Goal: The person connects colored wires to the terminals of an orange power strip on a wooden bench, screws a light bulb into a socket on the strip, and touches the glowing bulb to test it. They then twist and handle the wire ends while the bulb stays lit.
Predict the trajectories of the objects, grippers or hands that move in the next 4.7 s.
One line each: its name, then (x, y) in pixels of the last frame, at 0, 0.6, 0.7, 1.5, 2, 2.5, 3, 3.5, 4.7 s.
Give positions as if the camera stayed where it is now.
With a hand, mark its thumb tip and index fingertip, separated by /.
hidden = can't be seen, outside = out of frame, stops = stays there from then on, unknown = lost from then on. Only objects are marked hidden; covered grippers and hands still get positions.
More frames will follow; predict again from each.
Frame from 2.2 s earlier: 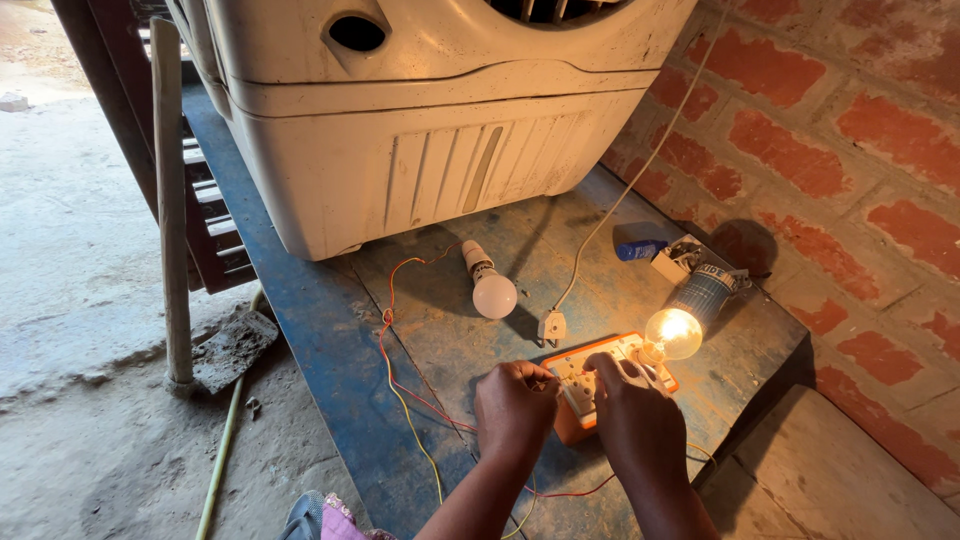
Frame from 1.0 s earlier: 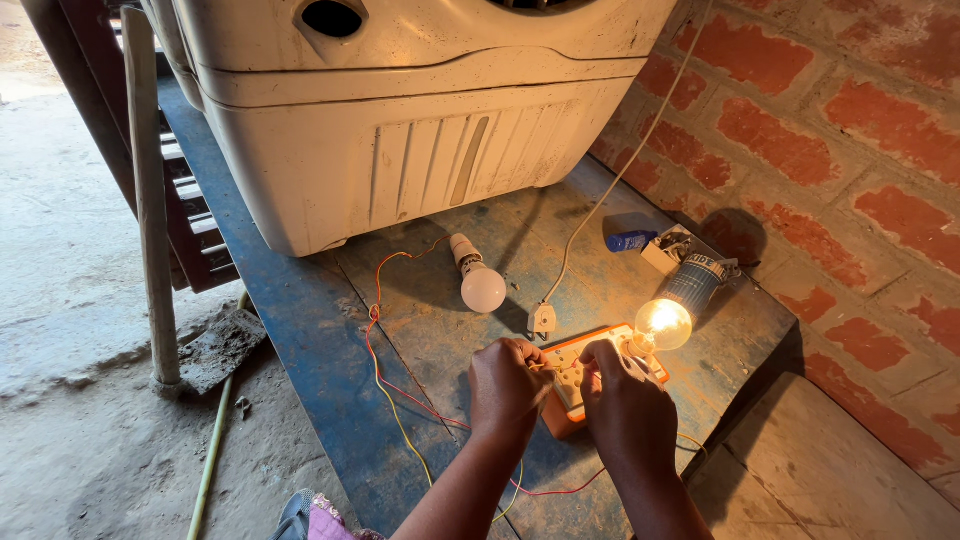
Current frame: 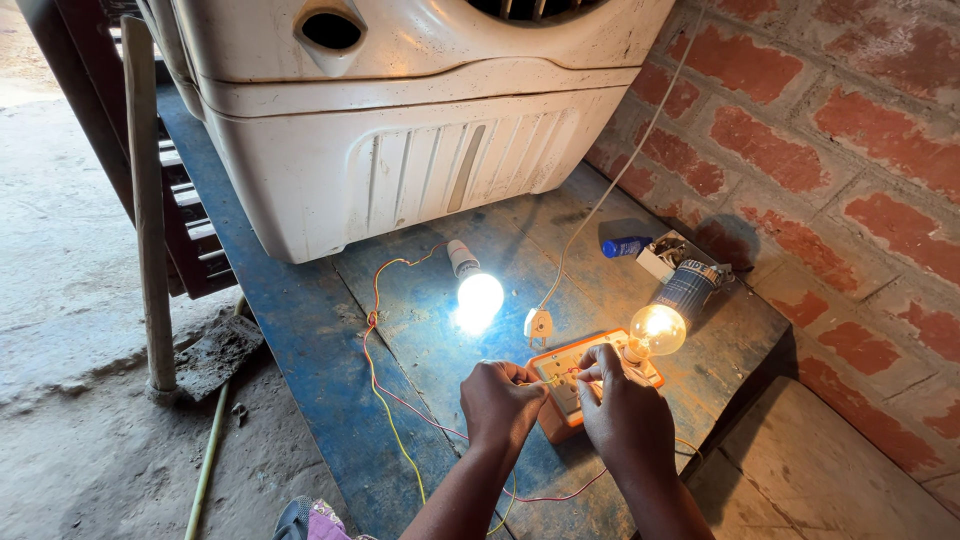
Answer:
right hand: (580, 381)/(592, 363) (584, 374)/(588, 365) (585, 374)/(587, 369) (583, 372)/(591, 369) (578, 368)/(586, 376) (580, 365)/(590, 372) (581, 364)/(590, 376) (580, 366)/(591, 374) (598, 413)/(612, 398)

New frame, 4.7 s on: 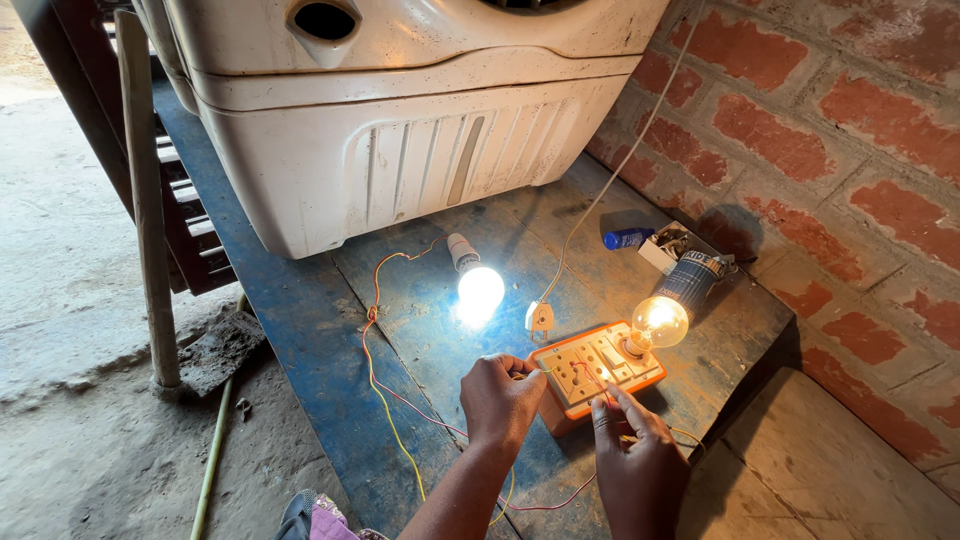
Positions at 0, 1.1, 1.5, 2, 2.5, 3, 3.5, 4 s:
thin yellow wire: (402, 445) (389, 422) (388, 425) (391, 426) (397, 423) stops
thin red wire: (427, 415) (403, 399) (405, 403) (408, 405) (414, 406) stops
left hand: (538, 377)/(529, 372) (521, 384)/(507, 389) (508, 387)/(510, 387) (518, 381)/(513, 388) (537, 375)/(530, 379) (536, 375)/(530, 385) stops
right hand: (597, 404)/(612, 389) (600, 421)/(612, 397) (598, 420)/(605, 397) (597, 424)/(607, 403) (606, 423)/(609, 402) (605, 421)/(606, 398) (605, 384)/(615, 374) (599, 368)/(602, 362)

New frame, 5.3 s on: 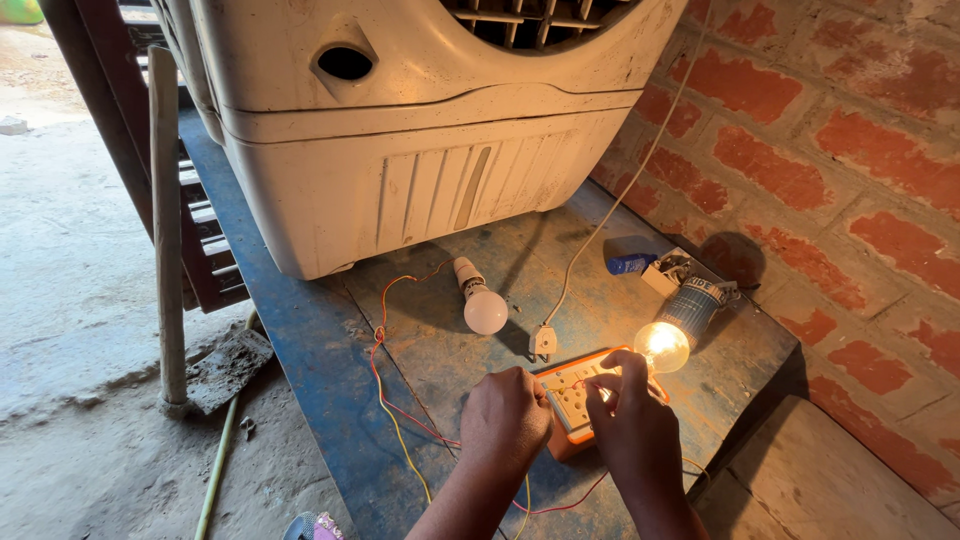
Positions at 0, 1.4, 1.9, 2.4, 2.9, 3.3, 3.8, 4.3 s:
left hand: (538, 406)/(534, 415) (538, 406)/(534, 410) (536, 407)/(528, 411) (533, 409)/(528, 419) (536, 409)/(533, 413) (538, 405)/(533, 413) (539, 393)/(535, 394) (547, 385)/(541, 382)
right hand: (587, 390)/(611, 369) (588, 391)/(597, 381) (582, 393)/(597, 378) (587, 394)/(600, 382) (586, 391)/(601, 379) (587, 391)/(596, 378) (592, 389)/(605, 399) (605, 393)/(613, 400)

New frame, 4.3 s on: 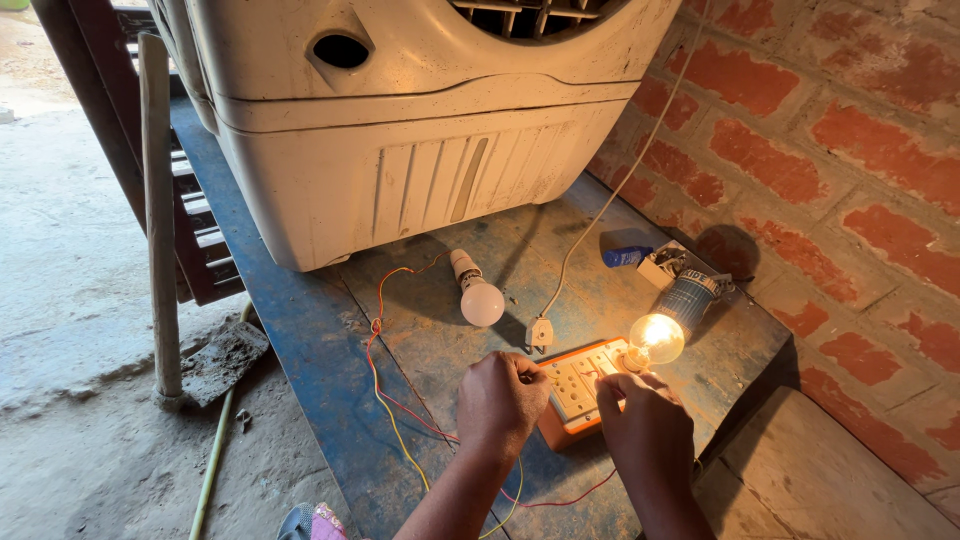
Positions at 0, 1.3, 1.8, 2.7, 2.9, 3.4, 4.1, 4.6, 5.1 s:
thin yellow wire: (403, 449) (459, 472) (458, 494) (450, 494) (448, 498) (462, 498) (468, 504) stops
thin red wire: (422, 422) (431, 450) (426, 474) (423, 481) (418, 482) (429, 483) (435, 488) stops
left hand: (543, 376)/(538, 373) (611, 441)/(620, 448) (604, 473)/(612, 483) (629, 478)/(620, 489) (630, 487)/(617, 493) (649, 499)/(642, 510) (646, 504)/(644, 512) (650, 512)/(646, 519) (648, 513)/(645, 518)
right hand: (601, 383)/(610, 390) (659, 473)/(646, 457) (642, 500)/(627, 489) (637, 502)/(632, 482) (650, 501)/(644, 482) (654, 496)/(642, 483) (679, 501)/(680, 469) (679, 498)/(672, 485) (678, 500)/(670, 485)

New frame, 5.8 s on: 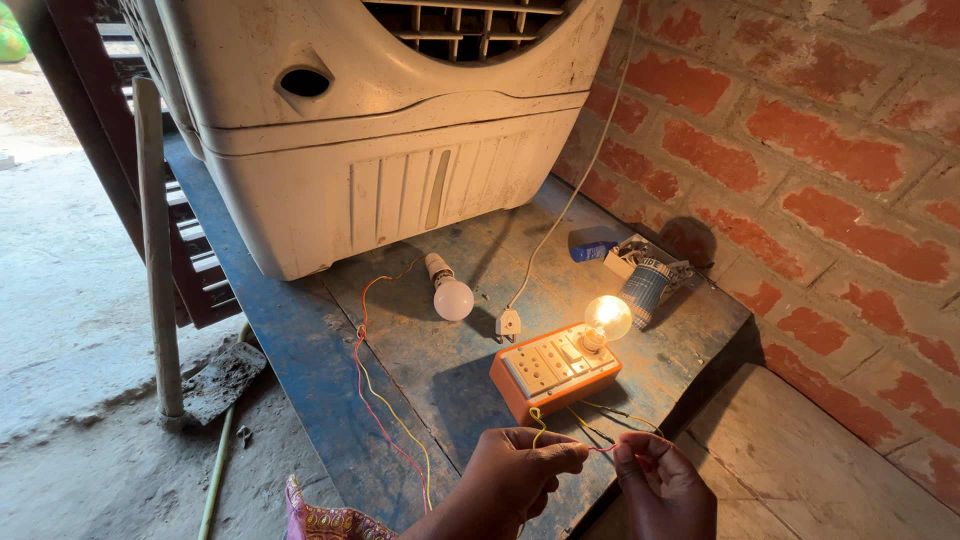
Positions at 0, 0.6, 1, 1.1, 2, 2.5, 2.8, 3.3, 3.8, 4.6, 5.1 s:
thin yellow wire: (426, 457) (426, 456) (426, 456) (426, 456) (423, 455) (407, 451) (404, 448) (393, 448) (386, 448) stops
thin red wire: (403, 451) (403, 452) (403, 452) (404, 452) (397, 453) (392, 448) (386, 443) (378, 446) (375, 444) stops
left hand: (579, 450)/(581, 458) (576, 445)/(577, 455) (576, 446)/(578, 451) (576, 446)/(579, 450) (584, 472)/(576, 475) (594, 455)/(587, 456) (591, 448)/(582, 451) (589, 463)/(573, 444) (566, 452)/(577, 444) stops
right hand: (620, 448)/(620, 442) (617, 450)/(619, 442) (621, 447)/(617, 445) (621, 447)/(616, 448) (546, 473)/(561, 439) (603, 442)/(618, 425) (608, 439)/(621, 429) (602, 440)/(610, 433) (603, 444)/(606, 436) (608, 444)/(613, 448) (617, 444)/(614, 452)

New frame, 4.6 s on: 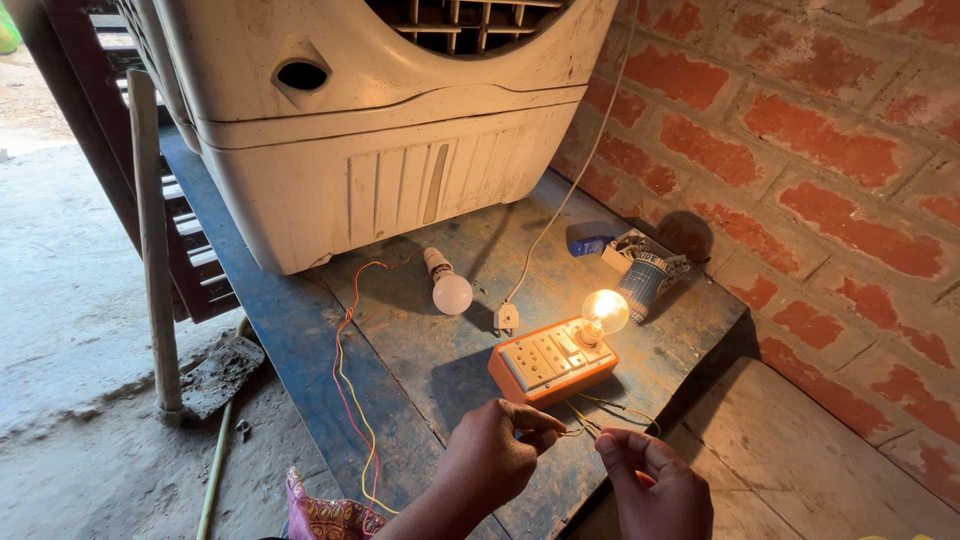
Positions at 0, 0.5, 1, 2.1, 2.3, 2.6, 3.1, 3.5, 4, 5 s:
left hand: (550, 438)/(561, 433) (556, 442)/(565, 439) (556, 444)/(567, 439) (552, 436)/(561, 433) (556, 441)/(565, 438) (566, 448)/(570, 442) (560, 441)/(566, 442) (562, 442)/(571, 449) (564, 445)/(572, 452) (577, 446)/(572, 458)
right hand: (603, 437)/(608, 441) (612, 437)/(609, 445) (612, 438)/(609, 445) (604, 442)/(612, 441) (607, 445)/(615, 449) (616, 452)/(623, 452) (617, 441)/(613, 434) (594, 448)/(607, 440) (602, 447)/(616, 438) (585, 445)/(596, 441)

